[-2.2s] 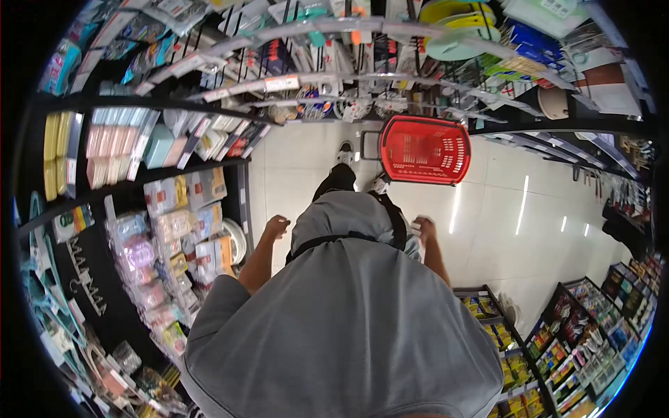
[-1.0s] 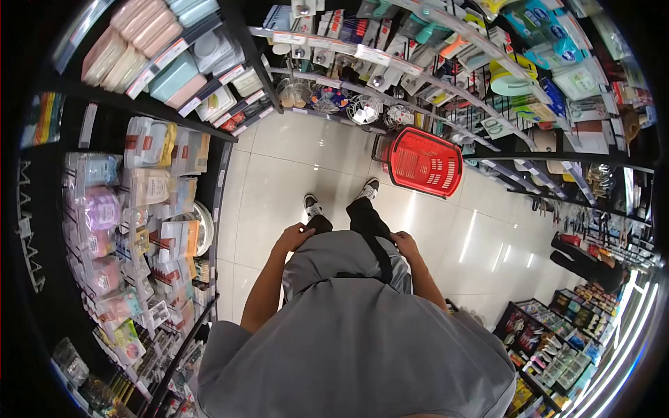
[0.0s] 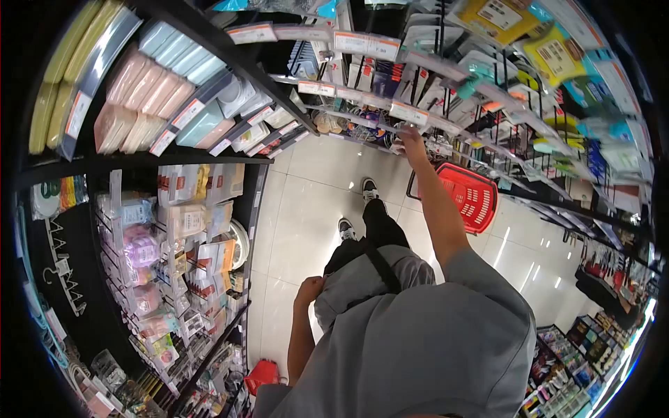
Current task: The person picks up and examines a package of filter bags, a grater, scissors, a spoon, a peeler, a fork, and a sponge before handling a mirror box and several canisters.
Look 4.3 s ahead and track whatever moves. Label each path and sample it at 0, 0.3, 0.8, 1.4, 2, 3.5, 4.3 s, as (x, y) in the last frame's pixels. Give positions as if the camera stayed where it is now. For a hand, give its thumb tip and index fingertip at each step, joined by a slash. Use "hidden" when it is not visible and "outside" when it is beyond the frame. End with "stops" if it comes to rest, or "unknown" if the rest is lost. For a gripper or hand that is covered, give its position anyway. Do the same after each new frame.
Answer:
spoon on purple card package: (386, 77) (386, 77) (383, 88) (300, 188) (234, 277) (389, 98) (387, 85)
left hand: (325, 278)/(324, 286) (330, 275)/(332, 284) (325, 270)/(327, 279) (306, 229)/(293, 215) (285, 237)/(290, 223) (329, 239)/(322, 229) (313, 277)/(312, 272)
right hand: (400, 134)/(399, 129) (401, 101)/(397, 92) (391, 117)/(398, 115) (341, 176)/(344, 184) (308, 212)/(293, 201) (377, 122)/(382, 109) (389, 98)/(389, 97)

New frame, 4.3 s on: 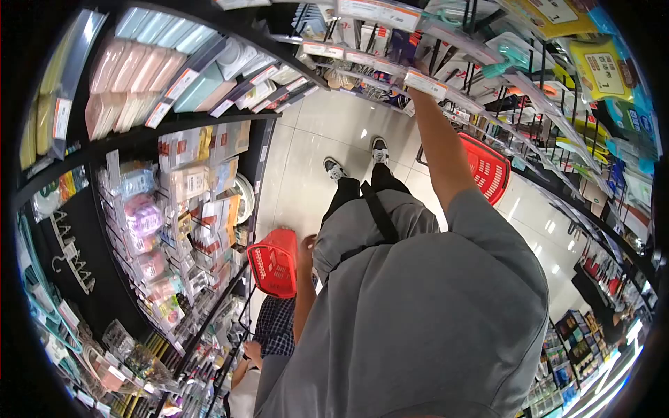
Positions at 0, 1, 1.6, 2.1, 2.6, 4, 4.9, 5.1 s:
left hand: (315, 241)/(314, 235) (287, 220)/(286, 215) (289, 244)/(289, 243) (360, 244)/(357, 237) (376, 235)/(371, 231) (473, 99)/(454, 85) (485, 119)/(465, 103) (483, 117)/(471, 99)
right hand: (405, 62)/(406, 60) (398, 198)/(400, 195) (404, 231)/(407, 227) (432, 277)/(429, 275) (430, 278)/(428, 275) (487, 295)/(485, 292) (482, 298)/(481, 294) (480, 297)/(479, 292)

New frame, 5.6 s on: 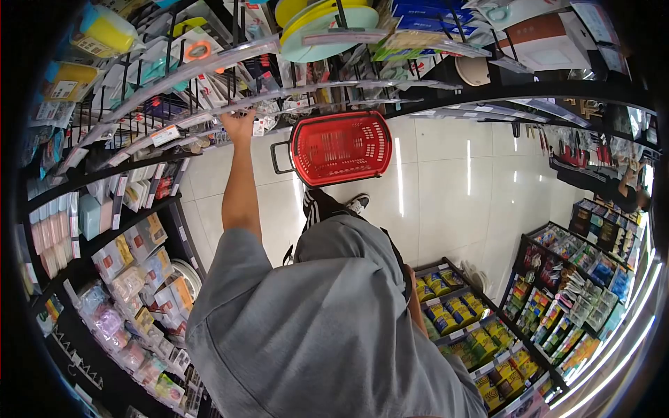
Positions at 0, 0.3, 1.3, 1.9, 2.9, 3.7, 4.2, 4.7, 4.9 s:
fork on white card package: (239, 102) (243, 112) (281, 168) (283, 191) (323, 180) (372, 252) (400, 276) (392, 263) (379, 251)
left hand: (254, 107)/(235, 103) (256, 108)/(231, 111) (289, 162)/(270, 162) (305, 180)/(265, 174) (312, 177)/(309, 160) (361, 267)/(356, 253) (401, 296)/(400, 280) (384, 281)/(382, 262) (365, 268)/(362, 245)
right hand: (398, 267)/(397, 262) (396, 267)/(395, 263) (397, 261)/(395, 257) (402, 244)/(399, 243) (343, 222)/(352, 199) (438, 265)/(448, 245) (454, 284)/(468, 266) (450, 281)/(463, 262) (440, 279)/(448, 260)

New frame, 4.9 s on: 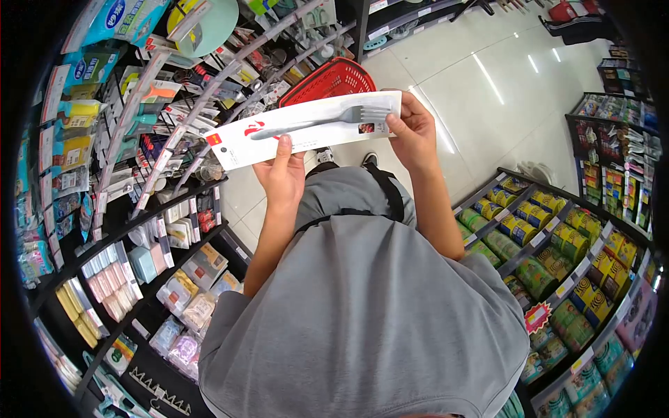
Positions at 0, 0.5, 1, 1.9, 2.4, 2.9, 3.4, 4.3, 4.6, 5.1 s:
fork on white card package: (305, 125) (237, 117) (230, 118) (274, 100) (285, 100) (284, 128) (254, 141) (212, 118) (214, 111) (201, 99)
left hand: (284, 140)/(270, 121) (223, 133)/(211, 117) (216, 132)/(205, 116) (247, 112)/(239, 94) (261, 110)/(249, 92) (262, 111)/(260, 115) (248, 122)/(215, 128) (220, 108)/(196, 119) (223, 101)/(204, 112) (213, 88)/(186, 101)
right hand: (389, 117)/(387, 93) (293, 102)/(308, 75) (282, 107)/(295, 83) (343, 101)/(343, 80) (359, 97)/(352, 81) (326, 142)/(328, 130) (314, 147)/(309, 126) (340, 165)/(342, 155) (339, 171)/(341, 160) (347, 182)/(349, 173)

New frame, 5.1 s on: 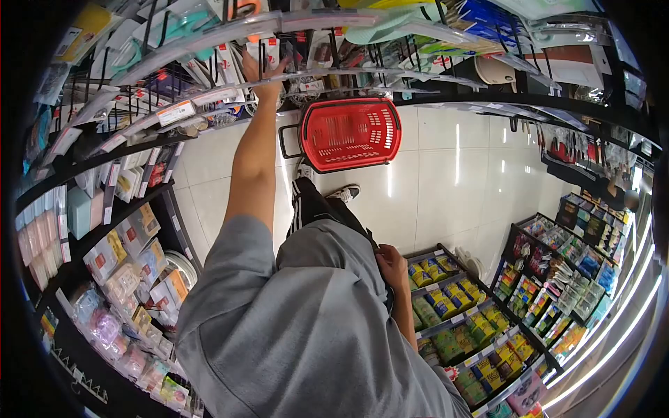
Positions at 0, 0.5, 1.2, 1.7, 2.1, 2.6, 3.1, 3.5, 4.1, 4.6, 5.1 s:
left hand: (287, 60)/(247, 52) (287, 57)/(250, 47) (288, 57)/(262, 50) (274, 75)/(255, 64) (296, 224)/(292, 224) (350, 268)/(336, 268) (372, 263)/(357, 256) (379, 247)/(366, 242) (400, 265)/(394, 259) (408, 244)/(395, 241) (382, 247)/(377, 241)
right hand: (380, 256)/(382, 246) (376, 261)/(378, 253) (374, 262)/(376, 254) (372, 264)/(375, 256) (383, 265)/(384, 259) (393, 283)/(390, 279) (399, 278)/(394, 271) (409, 266)/(414, 261) (444, 255)/(441, 253) (450, 240)/(447, 238) (436, 241)/(434, 236)

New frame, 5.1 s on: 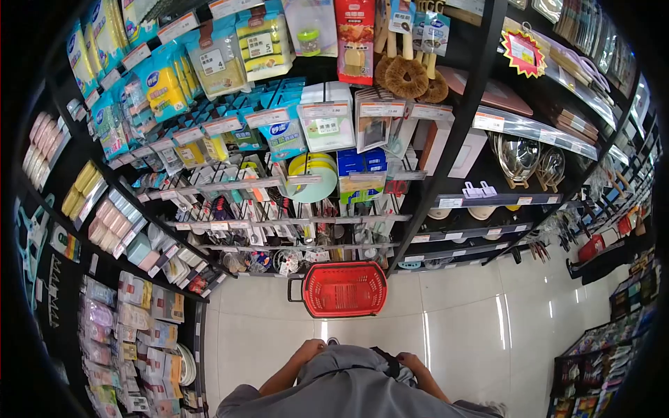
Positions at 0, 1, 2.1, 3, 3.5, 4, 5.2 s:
yellow sponge pack with blue top: (216, 146) (216, 146) (216, 146) (216, 146) (216, 146) (216, 146) (210, 228)
left hand: (327, 350)/(326, 347) (306, 354)/(303, 354) (281, 370)/(281, 371) (258, 358)/(260, 358) (251, 340)/(253, 340) (252, 346)/(253, 346) (227, 285)/(228, 279)
right hand: (393, 359)/(395, 358) (374, 335)/(380, 334) (344, 337)/(349, 334) (314, 313)/(318, 315) (322, 318)/(327, 318) (237, 229)/(239, 223) (218, 246)/(219, 234)

